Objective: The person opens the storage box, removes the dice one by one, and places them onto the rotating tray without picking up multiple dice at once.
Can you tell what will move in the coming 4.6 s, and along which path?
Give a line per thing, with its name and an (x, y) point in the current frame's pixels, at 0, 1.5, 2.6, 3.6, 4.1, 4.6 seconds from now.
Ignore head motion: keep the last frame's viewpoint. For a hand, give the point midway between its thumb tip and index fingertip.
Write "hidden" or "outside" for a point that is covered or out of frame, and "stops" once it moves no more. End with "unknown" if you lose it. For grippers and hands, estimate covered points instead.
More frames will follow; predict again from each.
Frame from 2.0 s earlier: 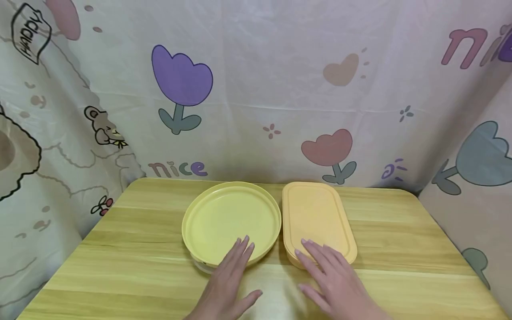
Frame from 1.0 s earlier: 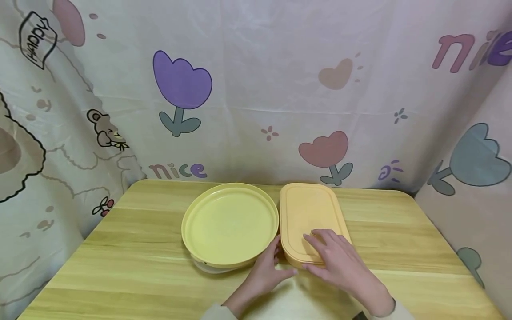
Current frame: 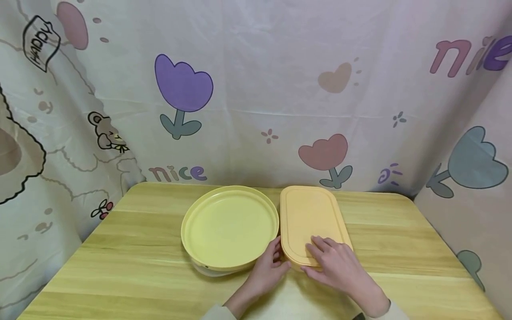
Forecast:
orange box lid: (314, 225) (319, 218) (341, 203) (371, 206) (385, 211) (381, 222)
right hand: (301, 259) (320, 251) (353, 246) (392, 228) (408, 229) (401, 240)

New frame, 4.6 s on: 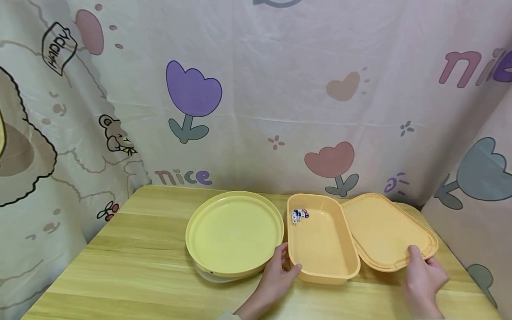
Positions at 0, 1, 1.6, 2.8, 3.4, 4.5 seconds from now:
orange box lid: (388, 231) (377, 242) stops
left hand: (292, 255) (290, 254) (289, 272) (236, 272) (238, 278) (236, 280)
right hand: (409, 250) (411, 254) (394, 251) (377, 249) (370, 249) (316, 210)

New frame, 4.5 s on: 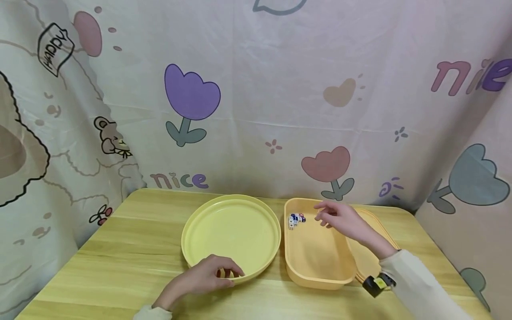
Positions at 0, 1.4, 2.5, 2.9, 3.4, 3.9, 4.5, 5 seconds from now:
white die: hidden hidden hidden hidden (291, 218) (297, 211) (291, 214) (279, 224)
right hand: (313, 213) (290, 219) (287, 230) (285, 232) (286, 232) (292, 215) (287, 218) (274, 228)

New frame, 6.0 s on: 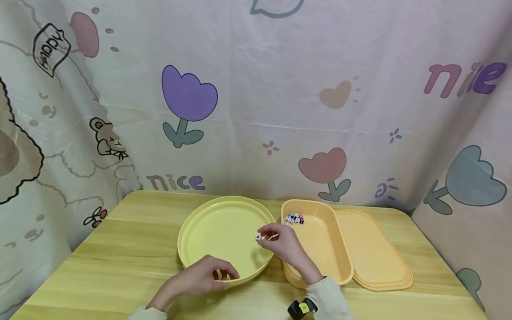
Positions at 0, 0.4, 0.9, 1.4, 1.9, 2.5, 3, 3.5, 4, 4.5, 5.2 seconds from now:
white die: (259, 236) (255, 254) stops
blue die: (302, 221) (302, 221) (302, 221) (302, 221) (302, 221) (302, 221) (302, 221) (302, 221) (300, 221) (302, 219) (300, 210)
right hand: (253, 239) (253, 235) (253, 236) (251, 237) (261, 213) (285, 210) (296, 216) (299, 223) (298, 227) (298, 228) (296, 214)

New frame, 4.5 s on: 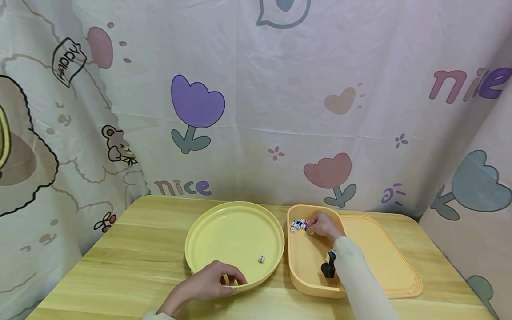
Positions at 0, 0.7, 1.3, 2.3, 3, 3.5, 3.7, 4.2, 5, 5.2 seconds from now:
blue die: (308, 224) (306, 215) (293, 217) (271, 238) (264, 253) stops
right hand: (304, 232) (301, 218) (288, 222) (265, 242) (266, 234) (264, 237) (262, 240) (271, 226) (291, 212) (296, 212)

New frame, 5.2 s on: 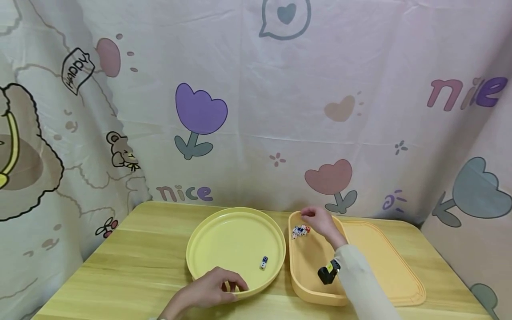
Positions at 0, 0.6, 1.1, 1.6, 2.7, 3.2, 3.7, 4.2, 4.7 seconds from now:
red die: (308, 229) (308, 229) (308, 228) (308, 227) (307, 212) (301, 218) (290, 230) (280, 240) (275, 244)
right hand: (298, 217) (305, 224) (304, 231) (304, 234) (302, 216) (295, 222) (283, 235) (275, 246) (269, 249)

